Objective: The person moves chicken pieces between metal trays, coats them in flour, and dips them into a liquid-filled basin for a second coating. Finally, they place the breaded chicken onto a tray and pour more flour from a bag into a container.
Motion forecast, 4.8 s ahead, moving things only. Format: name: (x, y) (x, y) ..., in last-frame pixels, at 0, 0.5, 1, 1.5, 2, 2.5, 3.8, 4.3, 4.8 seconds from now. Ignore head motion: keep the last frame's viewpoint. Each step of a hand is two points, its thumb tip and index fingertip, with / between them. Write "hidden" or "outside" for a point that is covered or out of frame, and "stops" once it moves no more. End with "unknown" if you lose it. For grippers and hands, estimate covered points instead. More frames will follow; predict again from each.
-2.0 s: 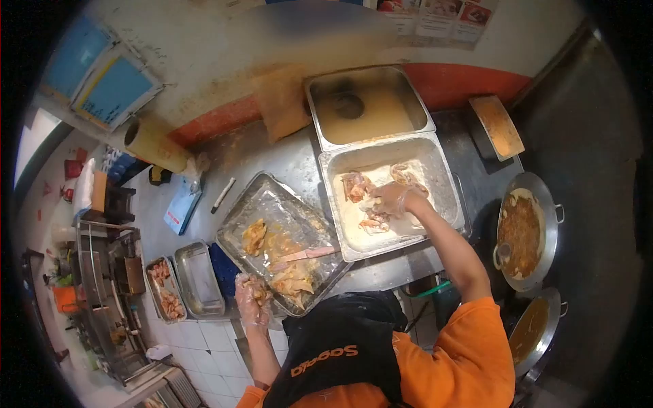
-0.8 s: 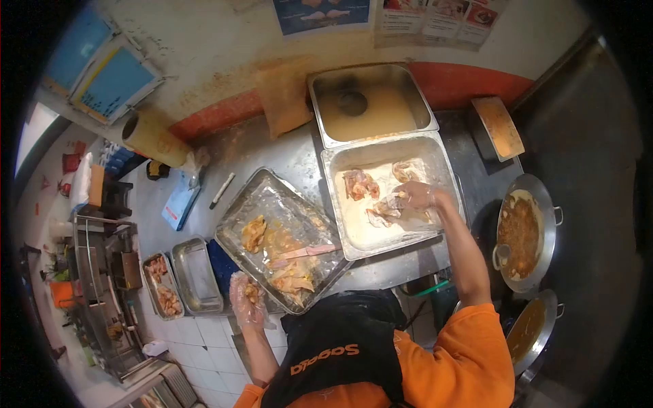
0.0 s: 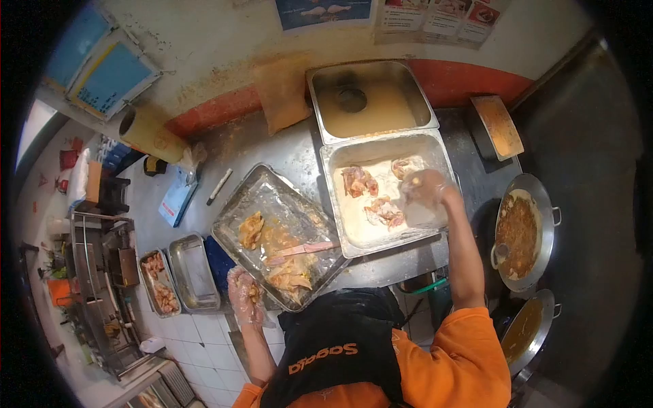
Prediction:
small raw chicken piece: (252, 292) (259, 286) (266, 270) (246, 257) (193, 268) (184, 266) stops
handful of raw chicken pieces: (414, 188) (432, 183) (410, 197) (254, 265) (233, 265) (160, 292) (158, 286) (166, 289) (166, 289)
yellowish raw chicken clump: (251, 230) (251, 230) (251, 230) (251, 230) (251, 230) (251, 230) (251, 230) (254, 233) (205, 262)
left hand: (250, 277)/(243, 272) (254, 270)/(248, 264) (253, 250)/(255, 246) (242, 246)/(243, 238) (208, 281)/(194, 271) (186, 283)/(190, 276) (192, 295)/(186, 289) (182, 301)/(177, 297) (205, 268)/(191, 254)
right hand: (412, 194)/(408, 185) (435, 186)/(427, 177) (406, 199)/(399, 181) (269, 263)/(263, 247) (265, 249)/(261, 245) (185, 282)/(186, 281) (181, 271)/(178, 256) (255, 243)/(240, 226) (198, 277)/(196, 256)

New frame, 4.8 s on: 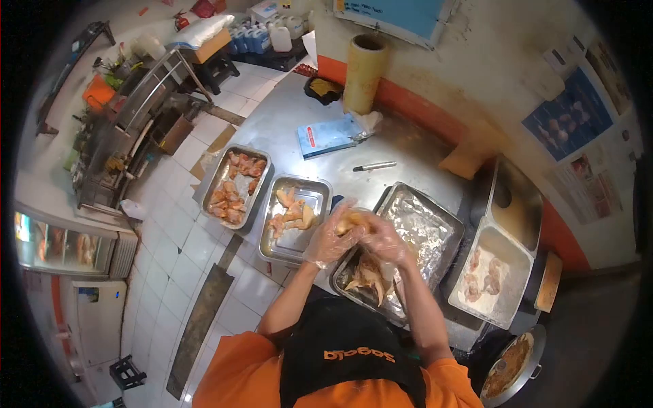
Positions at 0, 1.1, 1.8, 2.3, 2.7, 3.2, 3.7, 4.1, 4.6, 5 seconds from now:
yellowish raw chicken clump: (351, 221) (294, 223) (293, 217) (286, 219) (282, 213) (290, 215) (295, 217) (297, 226) (297, 225) (299, 233)
left hand: (360, 231)/(350, 205) (278, 207)/(284, 210) (279, 206)/(279, 206) (254, 205)/(268, 202) (257, 200)/(277, 195) (270, 202)/(289, 199) (293, 210)/(288, 205) (293, 214)/(288, 206) (276, 210)/(274, 202) (282, 230)/(274, 218)
right hand: (352, 233)/(352, 211) (289, 236)/(290, 224) (303, 206)/(295, 216) (294, 215)/(296, 204) (282, 226)/(278, 207) (286, 221)/(286, 210) (292, 221)/(291, 204) (300, 235)/(299, 220) (301, 212)/(293, 213) (324, 198)/(325, 190)

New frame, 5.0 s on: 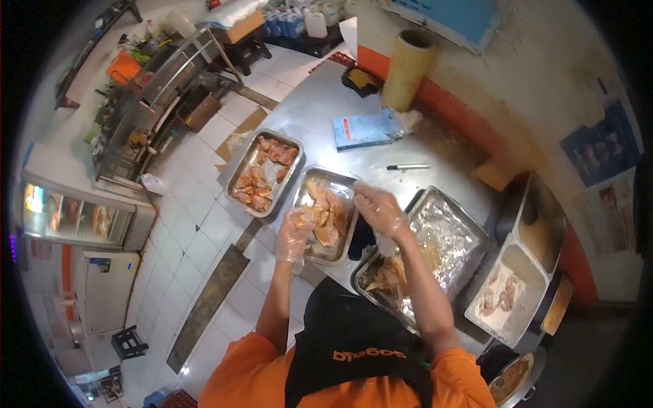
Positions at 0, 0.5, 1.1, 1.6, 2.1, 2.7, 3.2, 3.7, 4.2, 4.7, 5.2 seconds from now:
pile of raw chicken wings: (389, 278) (389, 278) (389, 278) (405, 273) (410, 270) (424, 248) (316, 217) (324, 213) (325, 203) (324, 213) (297, 211)
left hand: (310, 224)/(302, 211) (306, 229)/(302, 216) (309, 230)/(302, 222) (293, 225)/(288, 228) (301, 220)/(300, 222) (413, 259)/(398, 219) (308, 221)/(299, 205) (305, 216)/(300, 199) (337, 213)/(318, 186) (331, 226)/(311, 206) (311, 228)/(289, 207)
right hand: (359, 198)/(360, 188) (403, 281)/(407, 259) (398, 285)/(406, 265) (391, 284)/(404, 253) (402, 281)/(407, 258) (405, 256)/(419, 234) (318, 227)/(317, 202) (338, 232)/(341, 206) (402, 255)/(409, 258) (367, 227)/(371, 223) (327, 227)/(313, 193)

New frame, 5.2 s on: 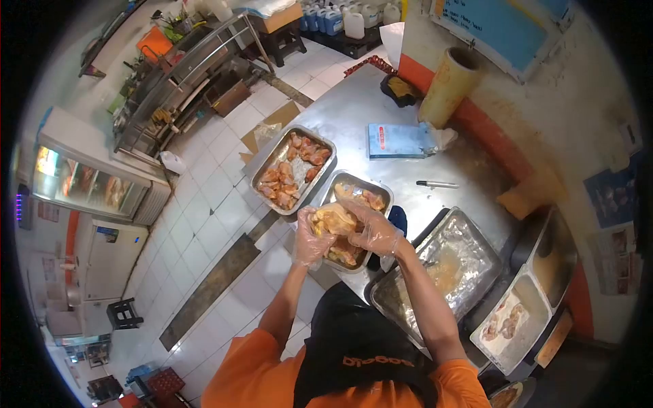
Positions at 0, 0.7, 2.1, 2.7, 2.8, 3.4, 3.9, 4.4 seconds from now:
pile of raw chicken wings: (333, 219) (344, 232) (341, 231) (340, 229) (341, 229) (335, 234) (336, 229) (339, 227)
left hand: (337, 234)/(317, 210) (339, 242)/(344, 214) (353, 248)/(343, 215) (355, 240)/(349, 215) (353, 234)/(345, 212) (337, 243)/(326, 235) (338, 249)/(329, 235) (343, 240)/(333, 211)
right hand: (355, 236)/(345, 200) (357, 227)/(346, 213) (341, 234)/(336, 212) (337, 228)/(336, 209) (337, 228)/(338, 209) (327, 219)/(339, 214) (338, 220)/(351, 202) (340, 229)/(353, 200)

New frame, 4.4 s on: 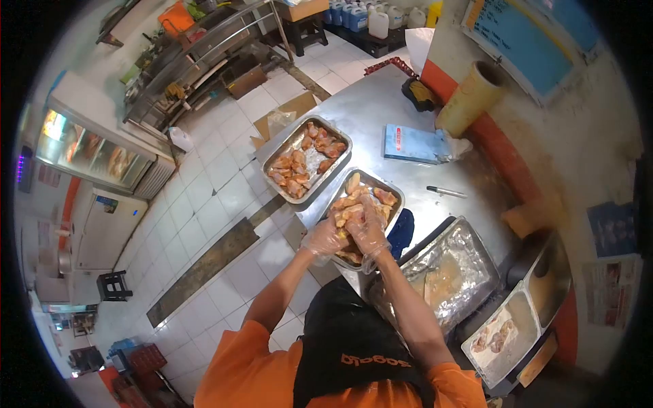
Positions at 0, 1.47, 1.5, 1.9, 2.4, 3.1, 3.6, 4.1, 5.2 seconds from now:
pile of raw chicken wings: (348, 222) (353, 217) (353, 217) (351, 225) (357, 228) (355, 222) (351, 230) (354, 223) (362, 215)
left hand: (350, 235)/(343, 205) (347, 212)/(347, 207) (347, 212)/(346, 207) (343, 198)/(335, 207) (354, 203)/(346, 209) (350, 209)/(343, 207) (359, 235)/(352, 226) (353, 228)/(354, 219) (359, 207)/(357, 201)
right hand: (349, 224)/(365, 197) (353, 220)/(359, 206) (353, 220)/(358, 207) (348, 221)/(359, 203) (362, 204)/(364, 197) (355, 228)/(356, 214) (355, 215)/(357, 210) (365, 218)/(374, 200) (353, 231)/(365, 197)

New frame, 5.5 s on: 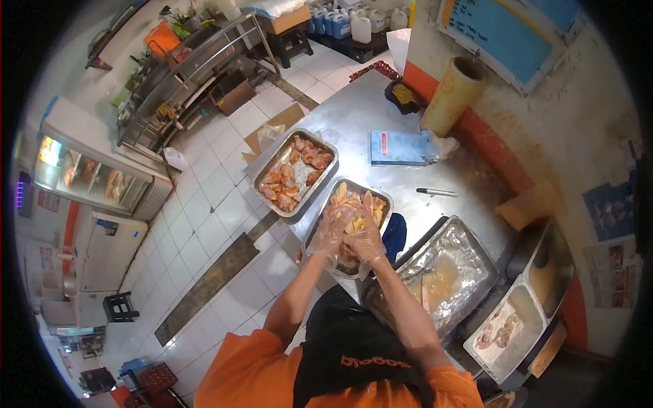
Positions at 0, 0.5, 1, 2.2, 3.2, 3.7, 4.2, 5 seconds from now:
pile of raw chicken wings: (351, 225) (354, 227) (359, 231) (342, 228) (338, 225) (337, 229) (342, 217) (341, 228)
left hand: (347, 216)/(348, 208) (345, 202)/(350, 204) (323, 202)/(331, 208) (352, 233)/(333, 211) (327, 218)/(315, 202) (321, 220)/(310, 201) (341, 226)/(336, 205) (330, 239)/(339, 211)
right hand: (341, 236)/(368, 195) (340, 239)/(355, 208) (345, 238)/(358, 226) (348, 220)/(348, 206) (353, 223)/(355, 205) (362, 216)/(360, 212) (344, 232)/(349, 212) (358, 229)/(358, 213)

